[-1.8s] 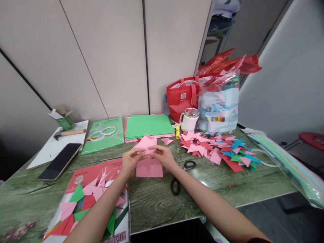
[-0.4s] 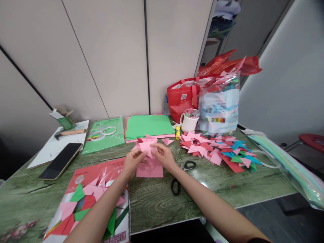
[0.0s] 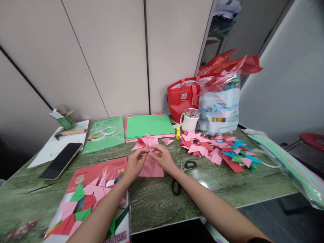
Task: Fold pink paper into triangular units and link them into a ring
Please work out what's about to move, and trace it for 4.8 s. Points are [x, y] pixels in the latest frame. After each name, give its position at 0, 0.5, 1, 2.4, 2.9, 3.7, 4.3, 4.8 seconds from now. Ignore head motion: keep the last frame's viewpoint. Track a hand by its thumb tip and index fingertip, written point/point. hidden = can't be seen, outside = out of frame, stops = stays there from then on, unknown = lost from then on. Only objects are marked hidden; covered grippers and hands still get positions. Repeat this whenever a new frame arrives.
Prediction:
left hand: [148, 154]/[149, 152] [146, 152]/[145, 148] [148, 153]/[147, 147] [147, 153]/[146, 148] [148, 154]/[148, 153] [146, 153]/[146, 152] [144, 151]/[142, 148] [144, 151]/[144, 152]
right hand: [150, 153]/[149, 148] [155, 149]/[155, 145] [151, 153]/[152, 149] [150, 152]/[151, 152] [150, 153]/[151, 153] [149, 156]/[148, 154] [148, 159]/[149, 148] [149, 158]/[148, 148]

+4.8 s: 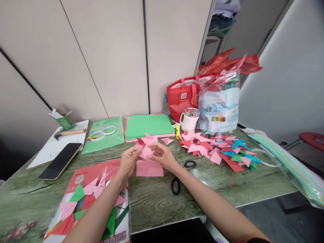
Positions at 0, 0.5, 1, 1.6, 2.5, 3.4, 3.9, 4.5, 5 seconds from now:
left hand: [144, 151]/[143, 151] [143, 149]/[143, 148] [145, 151]/[144, 149] [146, 151]/[149, 155] [154, 158]/[154, 159] [153, 160]/[151, 159] [154, 160]/[151, 158] [154, 161]/[153, 163] [155, 162]/[152, 166]
right hand: [149, 158]/[148, 147] [148, 161]/[149, 150] [145, 164]/[146, 157] [146, 159]/[149, 156] [151, 153]/[152, 151] [151, 153]/[150, 149] [152, 151]/[152, 150] [148, 156]/[152, 156] [149, 154]/[151, 155]

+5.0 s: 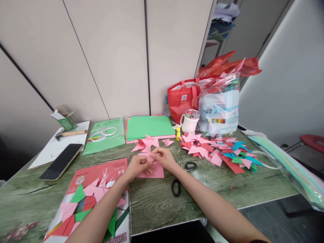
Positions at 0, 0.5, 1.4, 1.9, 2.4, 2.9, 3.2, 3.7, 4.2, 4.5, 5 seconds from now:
pink folded paper unit: [148, 157] [144, 146] [138, 140] stops
pink square paper sheet: [151, 170] [151, 170] [148, 163] [152, 148] [149, 148] [145, 151] stops
left hand: [156, 163]/[152, 168] [147, 152]/[147, 157] [138, 146]/[139, 145] [147, 153]/[143, 139] [151, 157]/[137, 137] [147, 153]/[140, 147] [146, 153]/[140, 148] [146, 153]/[142, 148] [144, 151]/[141, 144] stops
right hand: [150, 155]/[151, 157] [154, 150]/[155, 147] [153, 153]/[152, 148] [160, 146]/[160, 141] [158, 150]/[155, 144] [148, 158]/[148, 148] [151, 155]/[151, 147] [151, 154]/[149, 148] [150, 155]/[150, 150] stops

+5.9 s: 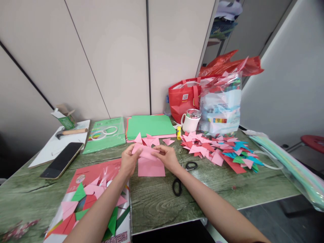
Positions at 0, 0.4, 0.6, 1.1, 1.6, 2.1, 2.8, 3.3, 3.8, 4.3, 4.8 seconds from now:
left hand: [143, 149]/[142, 145] [143, 149]/[142, 145] [143, 149]/[142, 145] [143, 149]/[142, 146] [144, 150]/[144, 146] [144, 150]/[144, 147] [151, 156]/[149, 155] [148, 153]/[147, 151] [146, 152]/[146, 150] [142, 148]/[144, 149] [147, 153]/[145, 142]

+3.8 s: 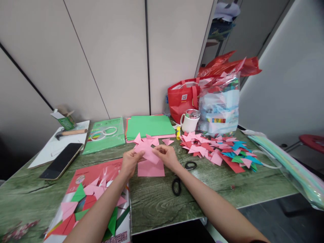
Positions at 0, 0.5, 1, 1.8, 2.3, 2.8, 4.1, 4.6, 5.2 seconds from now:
pink square paper sheet: [148, 152] [149, 151] [148, 153] [151, 151] [151, 150] [151, 148] [151, 146] [150, 147] [145, 149]
left hand: [145, 152]/[146, 150] [142, 148]/[144, 149] [146, 153]/[144, 142] [147, 153]/[147, 145] [147, 153]/[147, 145] [146, 152]/[145, 144] [142, 155]/[149, 147] [149, 154]/[145, 142] [147, 152]/[146, 156]
right hand: [152, 151]/[153, 152] [153, 150]/[154, 151] [153, 152]/[152, 153] [151, 157]/[153, 147] [150, 158]/[151, 149] [152, 156]/[153, 151] [156, 148]/[157, 149] [155, 148]/[156, 149] [152, 155]/[151, 150]

